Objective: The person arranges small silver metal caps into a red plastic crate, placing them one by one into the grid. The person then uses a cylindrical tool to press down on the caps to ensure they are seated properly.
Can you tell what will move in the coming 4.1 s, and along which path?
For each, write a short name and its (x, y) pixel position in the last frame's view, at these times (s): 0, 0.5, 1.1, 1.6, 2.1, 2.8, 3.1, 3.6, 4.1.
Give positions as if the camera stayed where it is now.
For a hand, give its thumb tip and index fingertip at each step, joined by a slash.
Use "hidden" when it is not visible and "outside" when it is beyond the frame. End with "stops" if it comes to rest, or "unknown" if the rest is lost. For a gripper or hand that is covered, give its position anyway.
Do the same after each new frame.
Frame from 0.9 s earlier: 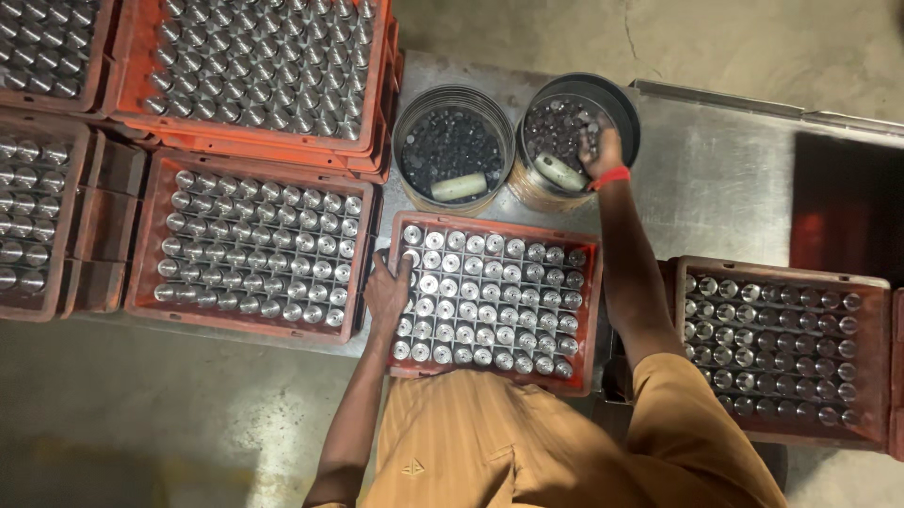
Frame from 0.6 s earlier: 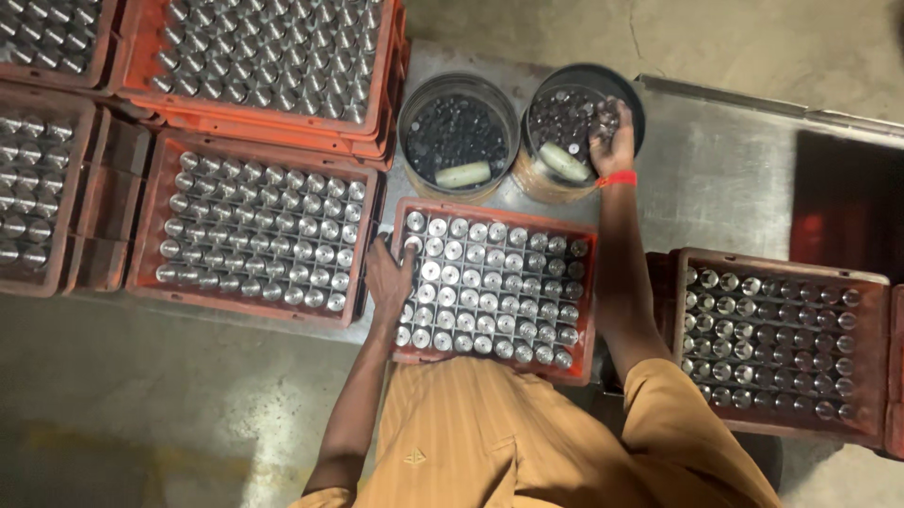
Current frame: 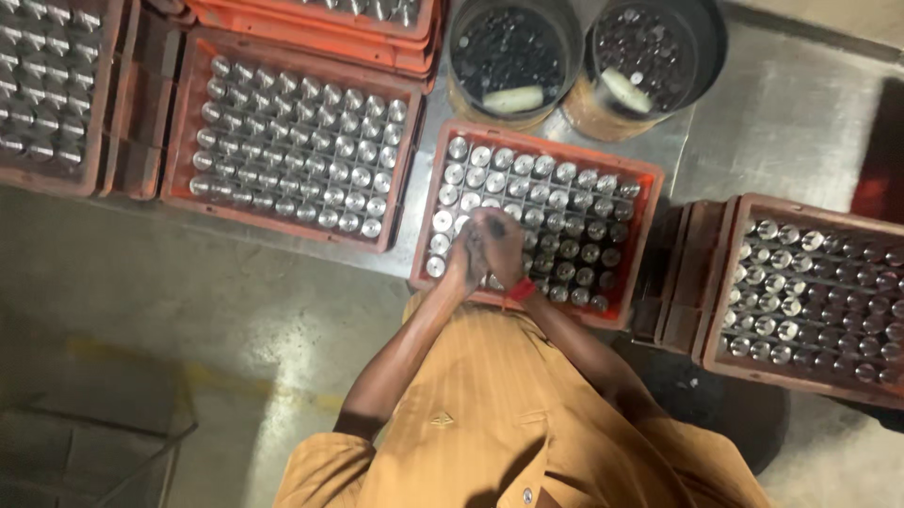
handful of small dark metal caps: (476, 243) (414, 274) (410, 274) (433, 268) (429, 264) (418, 259) (421, 253) (425, 249) (420, 245)
left hand: (472, 220)/(491, 221) (407, 253)/(428, 251) (398, 247)/(408, 256) (432, 245)/(441, 255) (419, 234)/(436, 257) (411, 234)/(421, 242) (417, 228)/(426, 235) (419, 221)/(432, 223) (411, 219)/(426, 229)
right hand: (481, 219)/(481, 211) (458, 246)/(456, 235) (437, 269)/(436, 257) (453, 252)/(451, 238) (451, 244)/(447, 234) (444, 220)/(447, 217) (444, 220)/(447, 219) (449, 223)/(448, 211) (448, 186)/(451, 182)

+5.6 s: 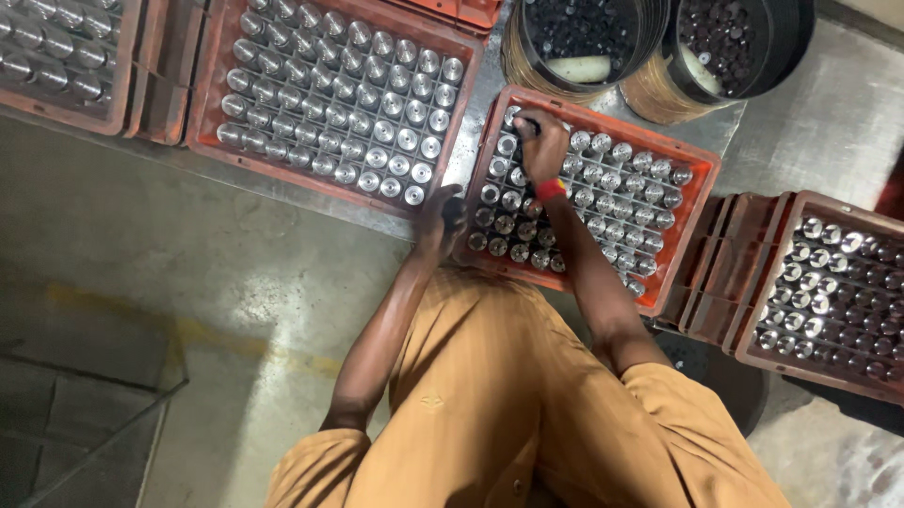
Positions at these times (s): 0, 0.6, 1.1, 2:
handful of small dark metal caps: (453, 213) (469, 214) (465, 231) (474, 246)
left hand: (451, 186)/(461, 186) (471, 202)/(481, 190) (461, 207)/(472, 212) (469, 224)/(481, 221)
right hand: (514, 110)/(519, 105) (498, 188)/(490, 178) (499, 254)/(504, 246) (514, 240)/(513, 229)

